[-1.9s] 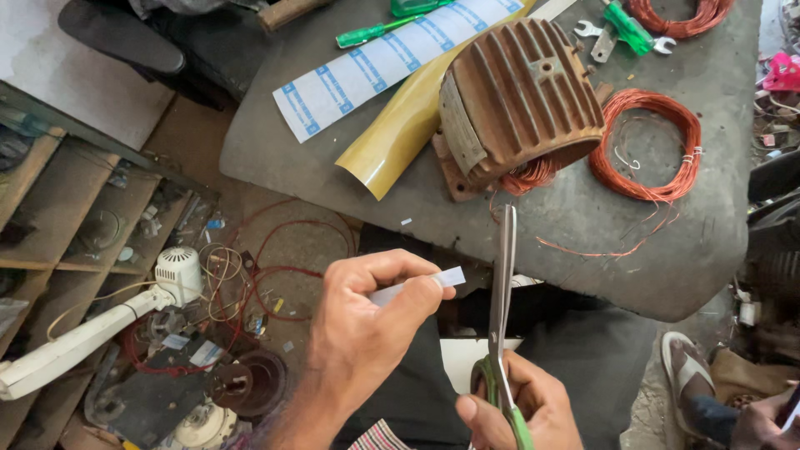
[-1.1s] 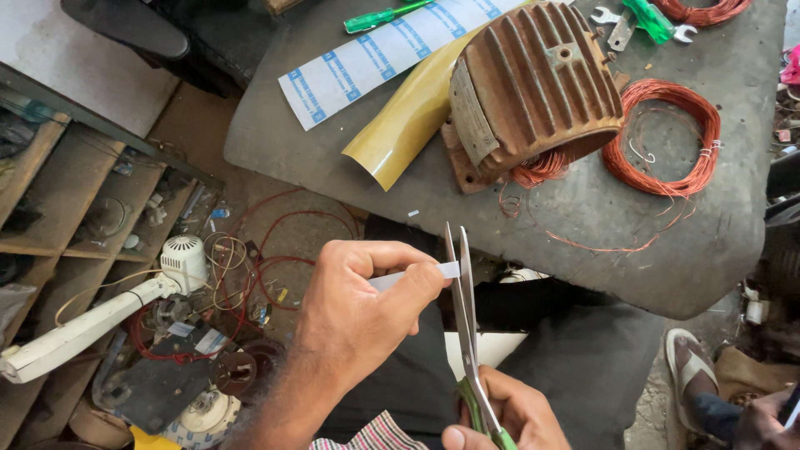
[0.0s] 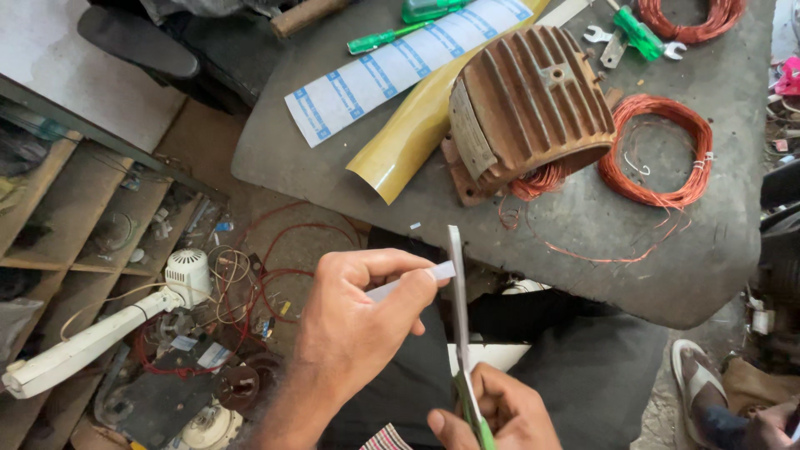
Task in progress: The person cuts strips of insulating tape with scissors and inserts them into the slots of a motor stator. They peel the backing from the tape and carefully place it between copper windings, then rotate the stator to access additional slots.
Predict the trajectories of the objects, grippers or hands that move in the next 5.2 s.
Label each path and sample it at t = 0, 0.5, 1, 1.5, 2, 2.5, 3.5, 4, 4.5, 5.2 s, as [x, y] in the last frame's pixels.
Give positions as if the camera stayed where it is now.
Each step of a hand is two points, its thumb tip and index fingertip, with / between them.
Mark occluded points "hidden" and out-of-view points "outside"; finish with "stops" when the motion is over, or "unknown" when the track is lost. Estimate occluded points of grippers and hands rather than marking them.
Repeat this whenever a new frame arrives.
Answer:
green-handled scissors: [464, 363] [397, 101] [382, 97] stops
small white insulating strip: [412, 281] [346, 250] [508, 302] [576, 343] [566, 351] [565, 333] [558, 320] [548, 318] [586, 331] [561, 313]
left hand: [431, 277]/[439, 279] [341, 250]/[335, 239] [520, 331]/[528, 282] [552, 353]/[578, 319] [539, 357]/[566, 334] [547, 342]/[558, 320] [520, 338]/[547, 298] [516, 342]/[539, 304] [524, 338]/[557, 296] [544, 323]/[562, 275]
right hand: [432, 416]/[464, 416] [389, 173]/[391, 143] [536, 331]/[525, 297] [577, 369]/[591, 311] [560, 367]/[558, 340] [580, 349]/[588, 327] [561, 336]/[569, 308] [558, 336]/[562, 311] [556, 345]/[565, 306] [570, 337]/[577, 313]

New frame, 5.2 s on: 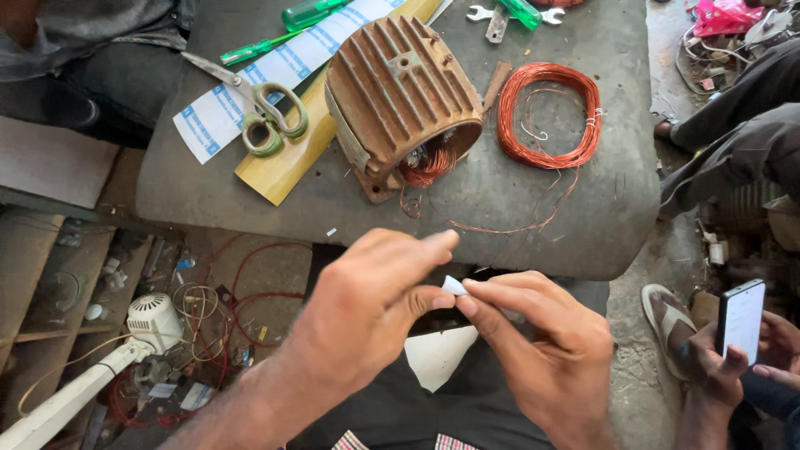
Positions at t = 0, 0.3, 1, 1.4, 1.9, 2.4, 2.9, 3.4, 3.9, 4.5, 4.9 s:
small white insulating strip: [455, 288] [472, 294] [484, 293] [465, 247] [444, 195] [436, 200] [434, 199] [431, 199] [429, 202] hidden hidden
left hand: [437, 301]/[446, 251] [473, 317]/[480, 288] [480, 310]/[487, 291] [458, 286]/[469, 279] [313, 50]/[308, 33] [350, 100]/[353, 100] [357, 109]/[361, 108] [357, 107]/[365, 108] [359, 104]/[362, 108] [356, 110]/[370, 104] [354, 115]/[355, 111]
right hand: [472, 309]/[474, 284] [490, 313]/[480, 295] [504, 316]/[491, 300] [479, 304]/[472, 279] [427, 183]/[443, 174] [408, 181]/[420, 172] stops

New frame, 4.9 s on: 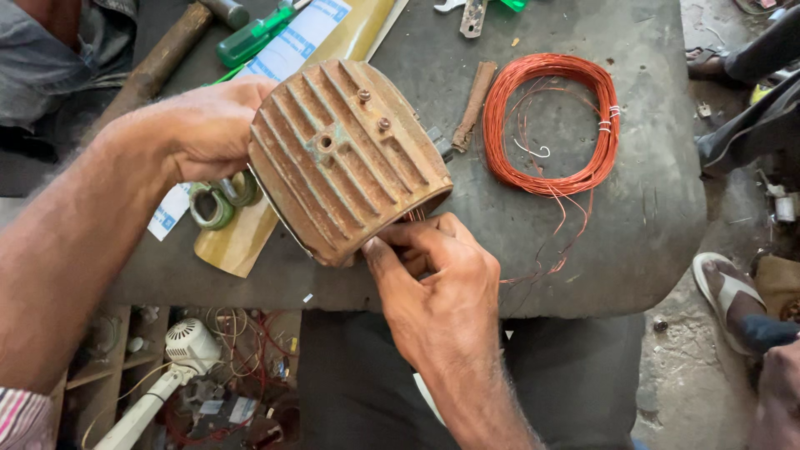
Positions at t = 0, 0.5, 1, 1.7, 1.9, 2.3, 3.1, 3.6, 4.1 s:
small white insulating strip: hidden hidden hidden [379, 238] [384, 249] [392, 269] [399, 275] [398, 275] [389, 271]
left hand: [311, 150]/[316, 141] [306, 142]/[325, 125] [311, 137]/[326, 129] [311, 148]/[321, 144] [310, 144]/[315, 139] [303, 146]/[316, 136] [313, 138]/[322, 130] [314, 130]/[320, 130] [311, 138]/[320, 135]
right hand: [374, 244]/[383, 231] [372, 241]/[382, 234] [374, 243]/[383, 233] [373, 249]/[388, 240] [381, 247]/[391, 237] [370, 252]/[391, 233] [371, 242]/[385, 227] [368, 240]/[382, 231] [362, 258]/[389, 249]

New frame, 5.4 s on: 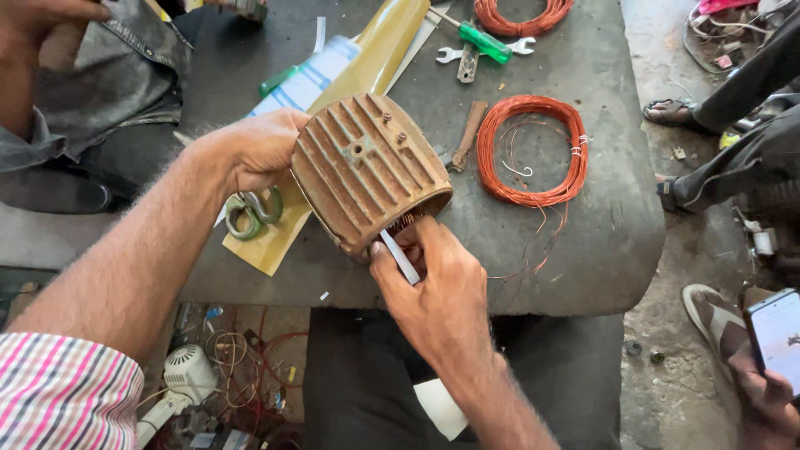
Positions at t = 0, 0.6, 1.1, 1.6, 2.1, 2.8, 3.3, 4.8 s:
left hand: [340, 151]/[348, 152] [342, 152]/[348, 151] [334, 152]/[346, 148] [337, 161]/[345, 156] [337, 154]/[348, 152] [335, 153]/[346, 149] [335, 169]/[348, 164] [331, 163]/[339, 156]
right hand: [378, 245]/[400, 237] [388, 240]/[393, 237] [373, 241]/[394, 221] [382, 244]/[404, 232] [388, 238]/[391, 239] [370, 237]/[392, 220] [392, 267]/[405, 227] [384, 238]/[395, 236]

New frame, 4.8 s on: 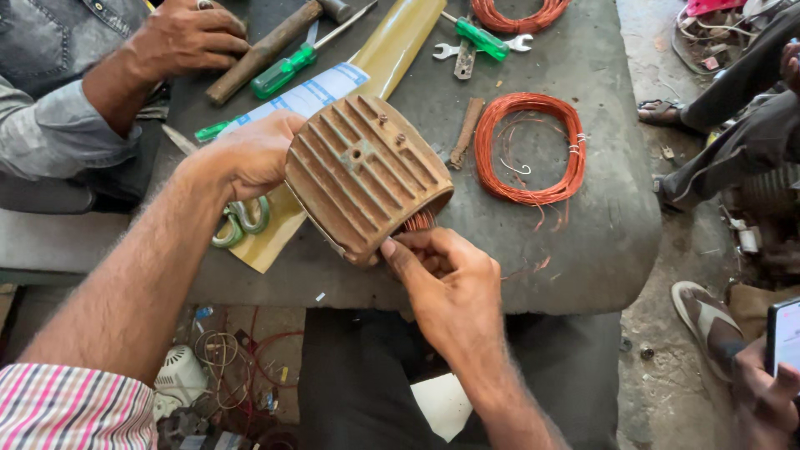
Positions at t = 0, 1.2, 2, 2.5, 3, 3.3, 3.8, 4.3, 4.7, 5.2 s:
rusty finned motor stator: [368, 179] [366, 185] [369, 183] [376, 182] [396, 176] [393, 176] [397, 182] [366, 180] stops
left hand: [333, 169]/[341, 161] [338, 170]/[347, 168] [333, 169]/[341, 166] [316, 142]/[332, 128] [402, 174]/[352, 131] [407, 181]/[355, 136] [387, 178]/[356, 135] [307, 140]/[319, 136] [327, 186]/[331, 181] [337, 170]/[341, 168]
right hand: [391, 247]/[400, 244] [392, 259]/[409, 248] [402, 247]/[412, 241] [405, 256]/[417, 220] [413, 280]/[423, 239] [411, 276]/[405, 225] [414, 278]/[431, 236] [414, 252]/[422, 244] [410, 247]/[422, 247] [406, 245]/[414, 241]

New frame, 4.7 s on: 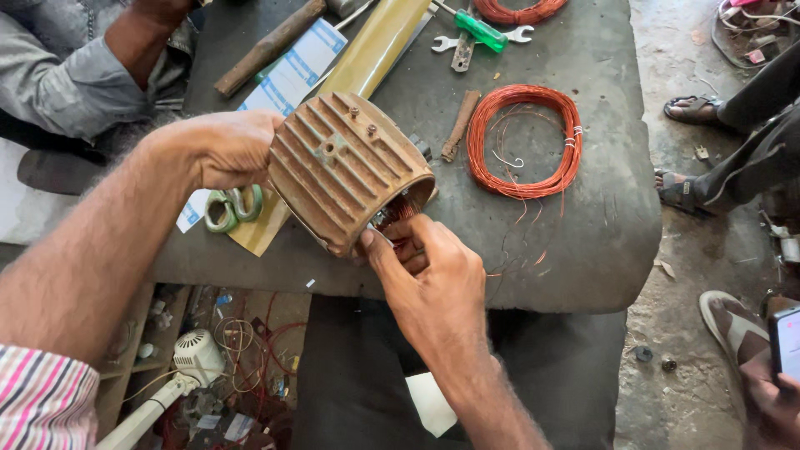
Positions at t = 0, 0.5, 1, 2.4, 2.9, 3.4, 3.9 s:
left hand: [310, 174]/[315, 169] [319, 158]/[325, 156] [321, 150]/[324, 148] [315, 160]/[320, 160] [313, 158]/[318, 155] [316, 146]/[320, 151] [317, 147]/[323, 153]
right hand: [373, 236]/[388, 237] [371, 234]/[382, 231] [377, 230]/[391, 223] [369, 245]/[394, 228] [371, 244]/[394, 231] [379, 236]/[390, 236] [369, 231]/[374, 230]

